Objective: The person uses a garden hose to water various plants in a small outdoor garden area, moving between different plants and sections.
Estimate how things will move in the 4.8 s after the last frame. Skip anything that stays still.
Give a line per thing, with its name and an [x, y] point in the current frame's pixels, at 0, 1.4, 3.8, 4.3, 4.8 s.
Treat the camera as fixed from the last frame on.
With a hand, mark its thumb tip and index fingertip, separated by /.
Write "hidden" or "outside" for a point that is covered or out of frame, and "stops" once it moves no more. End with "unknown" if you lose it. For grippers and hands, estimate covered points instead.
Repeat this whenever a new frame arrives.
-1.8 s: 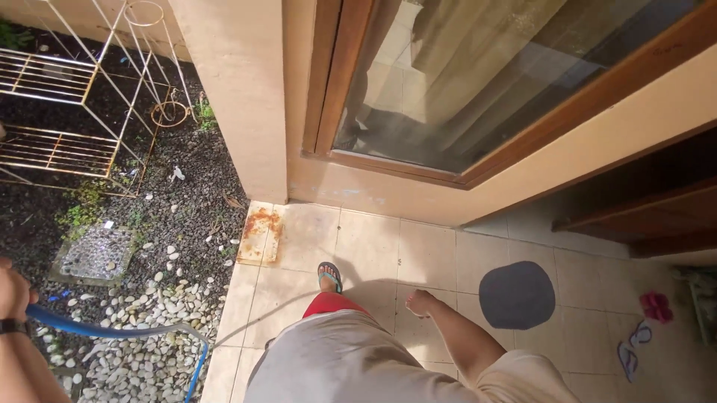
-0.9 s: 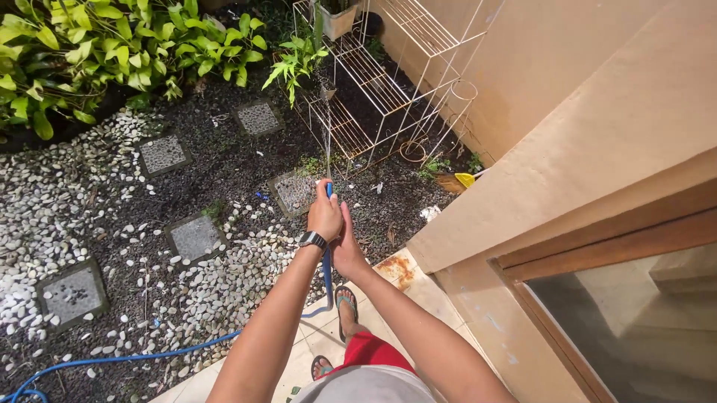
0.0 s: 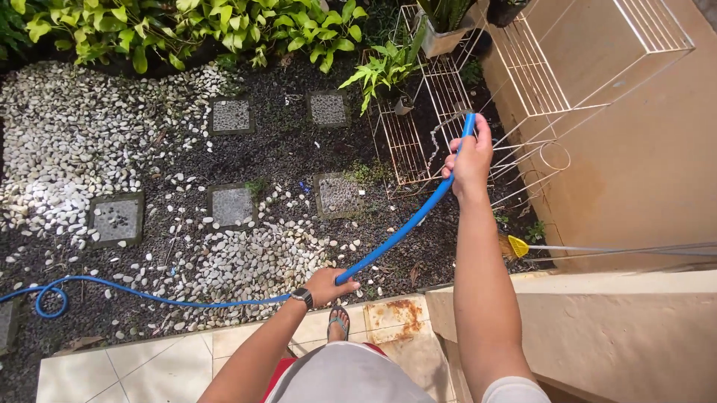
blue garden hose: [392, 241] [378, 300] [142, 366] [29, 369] [156, 307]
left hand: [358, 284]/[347, 289] [258, 337]/[250, 340] [220, 328]/[220, 331] [107, 322]/[114, 331] [28, 349]/[30, 351]
right hand: [468, 137]/[482, 115] [494, 134]/[482, 134] unknown

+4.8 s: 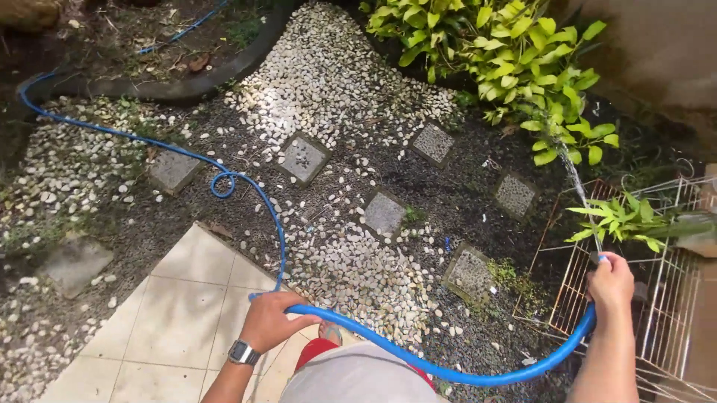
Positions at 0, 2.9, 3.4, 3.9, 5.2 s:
blue garden hose: [420, 365] outside outside outside [423, 379]
right hand: [605, 262]/[595, 256] outside outside outside [669, 387]/[652, 380]

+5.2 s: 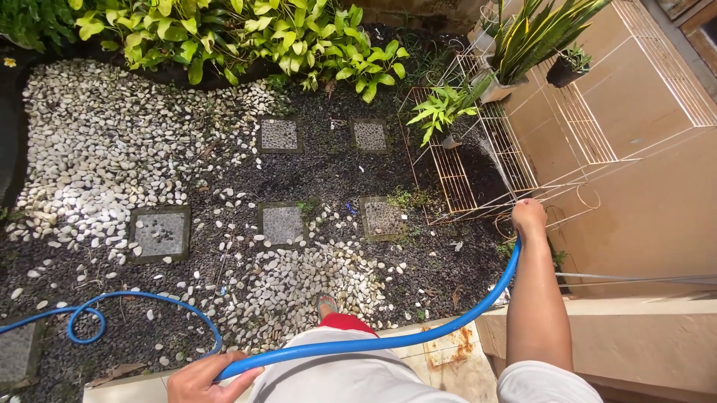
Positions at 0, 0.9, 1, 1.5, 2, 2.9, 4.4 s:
blue garden hose: [392, 341] [324, 197] [321, 192] [270, 158] [210, 112] [172, 65] [188, 59]
left hand: [261, 363]/[247, 358] [224, 192]/[210, 201] [222, 188]/[208, 192] [176, 133]/[152, 141] [89, 78]/[58, 92] [86, 53]/[66, 65] [113, 42]/[93, 48]
right hand: [525, 208]/[515, 211] [434, 131]/[428, 131] [424, 119]/[418, 119] [367, 81]/[365, 83] [336, 57]/[333, 46] outside [276, 8]/[275, 15]

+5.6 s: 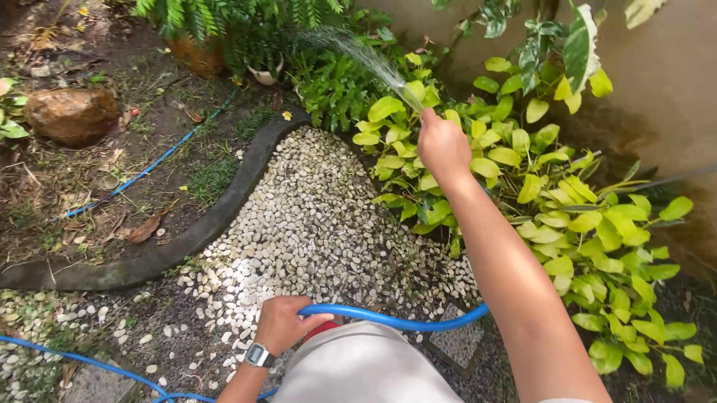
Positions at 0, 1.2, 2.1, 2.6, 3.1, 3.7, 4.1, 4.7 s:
blue garden hose: [387, 320] [431, 285] [428, 275] [418, 252] [374, 230] [352, 220] [364, 240] [405, 306]
left hand: [331, 316]/[305, 320] [380, 301]/[355, 311] [377, 311]/[356, 320] [354, 282]/[334, 294] [314, 249]/[296, 259] [284, 212]/[266, 222] [292, 191]/[276, 190] [341, 228]/[326, 223]
right hand: [431, 124]/[427, 129] [407, 91]/[405, 93] [394, 77]/[390, 85] [434, 65]/[427, 71] [388, 77]/[384, 87] [459, 106]/[456, 107] [537, 206]/[534, 203] [618, 356]/[612, 350]

